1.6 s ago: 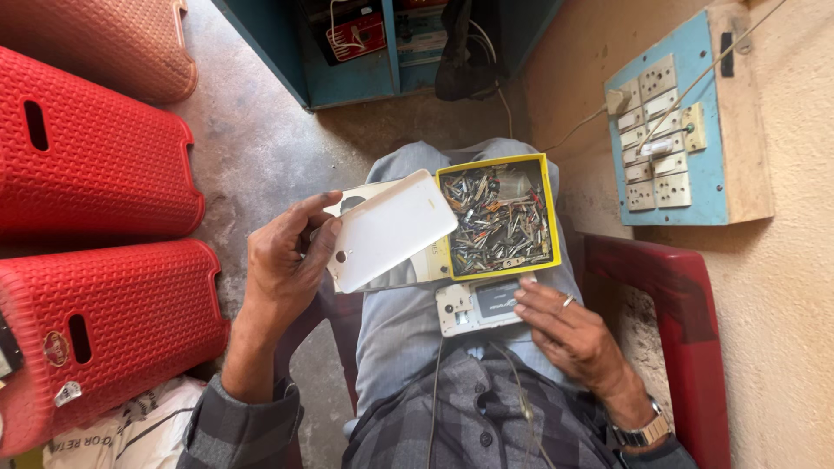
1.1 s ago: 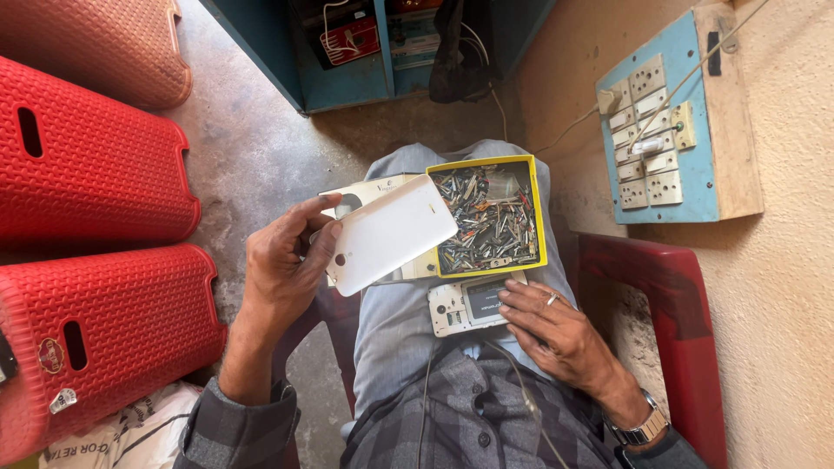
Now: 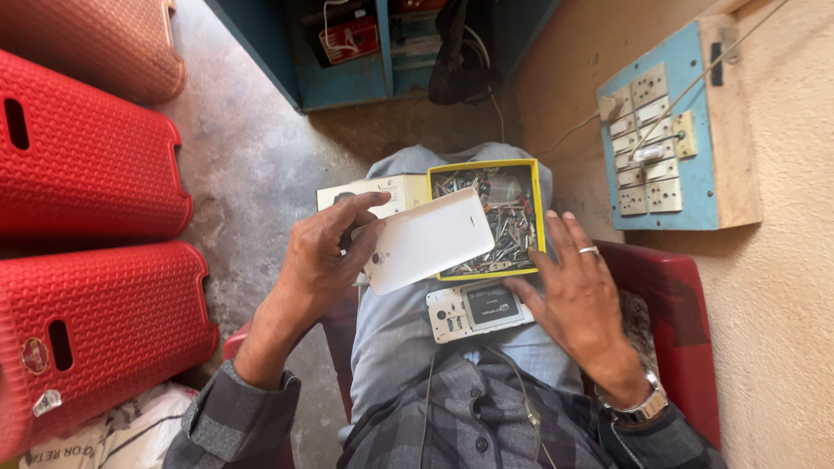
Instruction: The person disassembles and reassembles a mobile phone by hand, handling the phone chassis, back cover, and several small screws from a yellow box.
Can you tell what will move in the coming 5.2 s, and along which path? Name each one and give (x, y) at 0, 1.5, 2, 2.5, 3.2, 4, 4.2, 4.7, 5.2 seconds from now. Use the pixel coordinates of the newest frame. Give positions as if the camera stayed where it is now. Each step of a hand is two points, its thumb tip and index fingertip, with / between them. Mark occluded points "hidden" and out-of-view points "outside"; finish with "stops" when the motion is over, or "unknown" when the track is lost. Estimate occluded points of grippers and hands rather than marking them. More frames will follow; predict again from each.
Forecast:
small silver metal pin: hidden (537, 246) (542, 235) (544, 232) stops
left hand: (377, 226)/(383, 197) (373, 229)/(380, 201) (374, 230)/(379, 201) (376, 231)/(382, 204) (374, 230)/(377, 202) (375, 230)/(376, 196) (374, 231)/(371, 191) stops
right hand: (509, 286)/(534, 252) (544, 250)/(550, 242) (551, 240)/(547, 233) (560, 234)/(551, 227) (579, 227)/(581, 224) (566, 230)/(572, 207) stops

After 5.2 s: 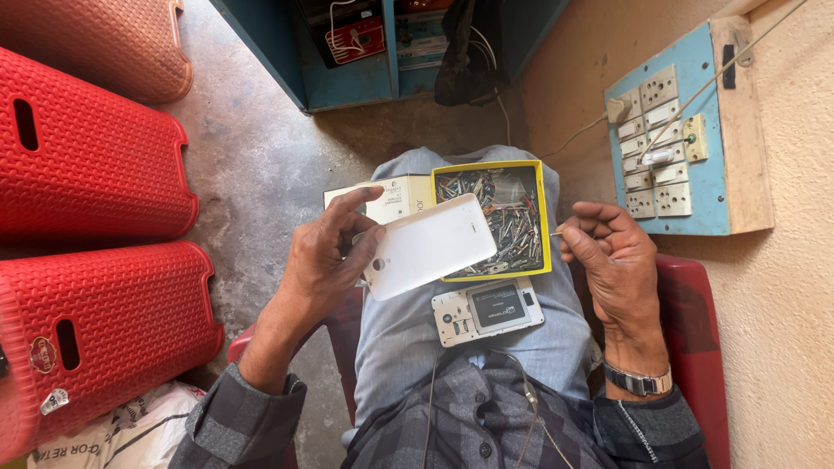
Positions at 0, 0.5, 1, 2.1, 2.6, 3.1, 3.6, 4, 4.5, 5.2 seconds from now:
white phone back cover: (429, 245) (429, 247) (429, 247) (430, 244) (439, 247) (440, 246) (430, 234) (428, 237) (430, 240) (450, 261)
small silver metal pin: (556, 233) (526, 223) hidden hidden hidden hidden hidden hidden hidden hidden
small silver metal pin: hidden hidden hidden hidden hidden hidden hidden (524, 239) (543, 231) (500, 243)
left hand: (377, 234)/(375, 191) (378, 235)/(375, 192) (379, 234)/(376, 191) (383, 238)/(341, 186) (383, 235)/(350, 173) (381, 237)/(354, 176) (371, 228)/(340, 171) (372, 231)/(343, 172) (374, 233)/(346, 174) (396, 241)/(384, 189)
right hand: (570, 233)/(577, 208) (532, 231)/(536, 213) (527, 230)/(534, 197) (522, 218)/(527, 203) (525, 240)/(521, 225) (534, 249)/(535, 237) (526, 259)/(526, 248) (531, 250)/(527, 227) (561, 231)/(548, 226) (511, 255)/(511, 242)

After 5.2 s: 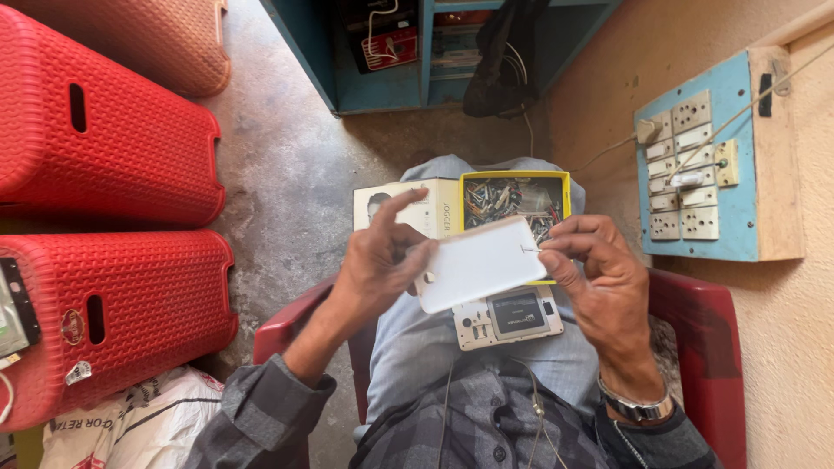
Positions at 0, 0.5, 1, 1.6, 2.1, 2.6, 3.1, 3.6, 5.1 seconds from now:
white phone back cover: (480, 264) (482, 272) (481, 272) (525, 261) (543, 250) (548, 250) (589, 270) (590, 272) (539, 264)
small silver metal pin: (532, 250) (498, 254) (501, 251) hidden hidden hidden hidden hidden hidden
left hand: (428, 241)/(419, 190) (439, 250)/(435, 205) (438, 252)/(440, 231) (480, 245)/(483, 235) (499, 238)/(504, 222) (507, 240)/(501, 227) (694, 218)/(727, 190) (778, 182)/(776, 176) (514, 241)/(513, 235)
right hand: (542, 263)/(543, 250) (507, 262)/(508, 245) (511, 260)/(513, 245) (560, 242)/(567, 227) (585, 231)/(592, 221) (587, 231)/(593, 221) (609, 240)/(612, 233) (596, 245)/(601, 233) (535, 250)/(539, 235)

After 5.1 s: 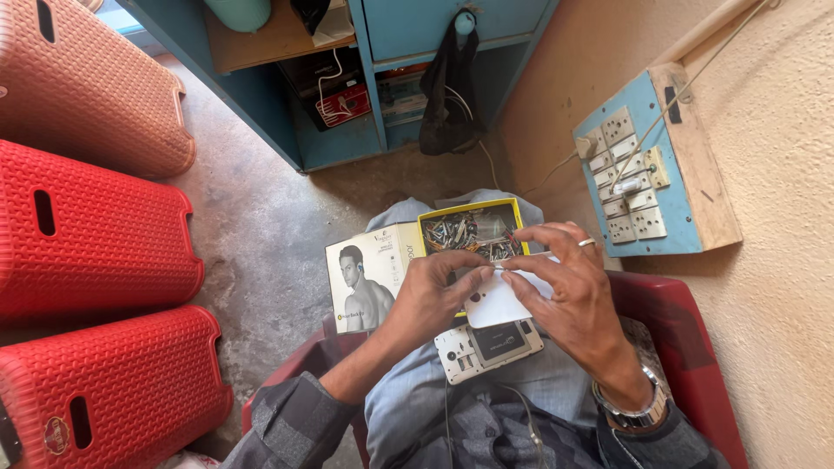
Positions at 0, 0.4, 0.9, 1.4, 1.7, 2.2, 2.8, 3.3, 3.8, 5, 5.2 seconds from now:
left hand: (487, 273)/(486, 267) (487, 288)/(486, 252) (481, 278)/(492, 270) (476, 274)/(489, 266) (476, 280)/(480, 266) (476, 278)/(479, 268) (470, 271)/(474, 266) (465, 266)/(472, 263) (470, 267)/(477, 264) stops
right hand: (506, 279)/(507, 264) (505, 285)/(506, 275) (492, 282)/(500, 272) (494, 278)/(498, 256) (495, 275)/(500, 261) (498, 274)/(503, 263) (495, 277)/(494, 261) (501, 276)/(505, 264) (489, 282)/(495, 275) (495, 281)/(498, 258) (495, 275)/(500, 260)

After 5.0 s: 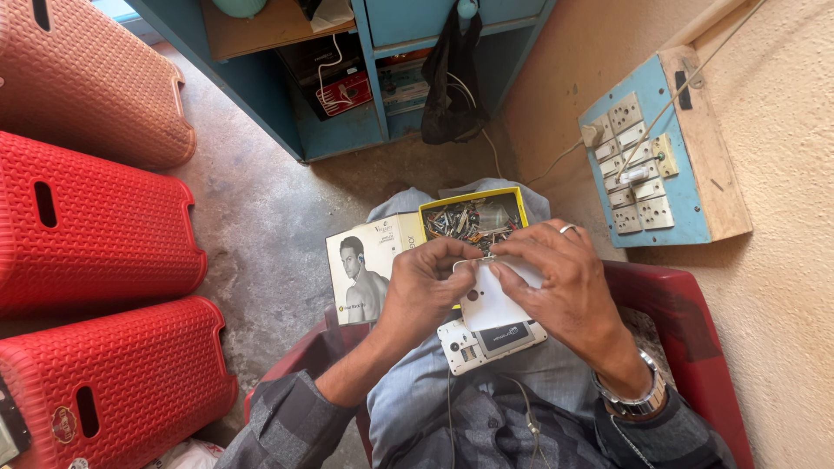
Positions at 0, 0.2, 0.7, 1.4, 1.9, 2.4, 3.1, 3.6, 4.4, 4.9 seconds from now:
white phone back cover: (508, 290) (508, 290) (504, 279) (501, 273) (445, 211) (433, 215) (416, 207) (437, 218) (457, 237) (457, 235)
left hand: (472, 265)/(479, 259) (473, 265)/(479, 260) (471, 257)/(472, 251) (472, 253)/(475, 244) (393, 214)/(388, 192) (385, 214)/(382, 197) (368, 208)/(365, 191) (390, 215)/(398, 204) (413, 233)/(430, 240) (410, 234)/(428, 244)
right hand: (496, 272)/(499, 249) (496, 267)/(501, 252) (502, 258)/(515, 241) (488, 259)/(499, 248) (562, 260)/(569, 260) (526, 268)/(531, 259) (526, 287)/(529, 276) (510, 326)/(530, 277) (506, 324)/(542, 263) (498, 326)/(538, 265)

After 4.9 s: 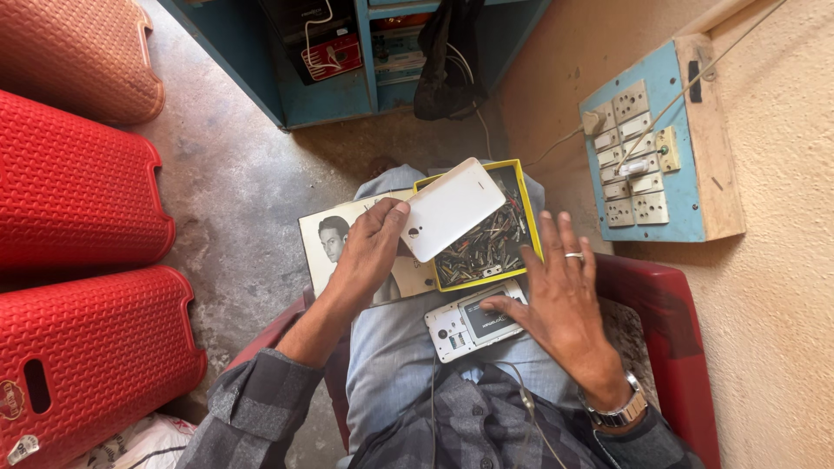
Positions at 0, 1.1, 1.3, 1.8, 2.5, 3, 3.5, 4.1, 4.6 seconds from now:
right hand: (483, 307)/(528, 247) (528, 251)/(525, 235) (527, 257)/(509, 236) (536, 252)/(522, 231) (521, 250)/(522, 236) (524, 252)/(524, 239) (532, 245)/(529, 232) (515, 252)/(516, 238) (525, 250)/(526, 238)

